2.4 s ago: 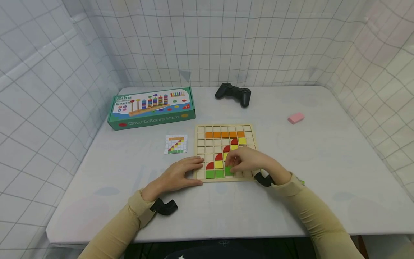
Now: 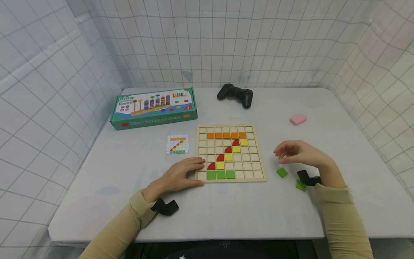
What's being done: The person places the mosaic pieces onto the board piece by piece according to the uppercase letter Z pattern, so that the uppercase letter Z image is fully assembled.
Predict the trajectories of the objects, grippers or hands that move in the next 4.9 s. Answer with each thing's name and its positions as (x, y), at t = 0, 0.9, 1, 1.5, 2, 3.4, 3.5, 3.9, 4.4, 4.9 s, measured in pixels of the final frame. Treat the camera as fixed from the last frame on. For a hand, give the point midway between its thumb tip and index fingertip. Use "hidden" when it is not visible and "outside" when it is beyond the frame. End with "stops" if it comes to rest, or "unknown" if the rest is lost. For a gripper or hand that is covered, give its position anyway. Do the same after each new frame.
green square mosaic tile: (282, 173) (282, 173) (282, 173) (282, 173) (282, 172) (272, 164) (269, 163) (256, 161) (243, 170) (240, 174)
right hand: (272, 158) (271, 165) (271, 165) (273, 167) (273, 169) (265, 166) (263, 164) (251, 162) (237, 169) (234, 172)

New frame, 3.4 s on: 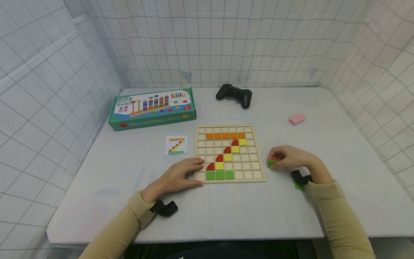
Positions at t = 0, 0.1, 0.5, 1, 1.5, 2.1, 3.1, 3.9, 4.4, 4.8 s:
green square mosaic tile: (271, 164) (268, 163) (255, 161) (242, 171) (240, 174) stops
right hand: (264, 166) (262, 164) (250, 162) (236, 170) (233, 172) (240, 168) (283, 166) (286, 174) (289, 177) (289, 178)

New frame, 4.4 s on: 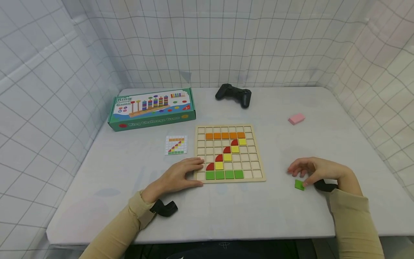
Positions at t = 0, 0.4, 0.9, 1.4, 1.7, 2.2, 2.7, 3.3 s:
green square mosaic tile: (299, 185) (299, 185) (299, 185) (299, 185) (297, 181) (289, 170) (280, 164) (250, 166)
right hand: (289, 177) (289, 178) (289, 180) (289, 181) (288, 179) (282, 170) (273, 165) (243, 165)

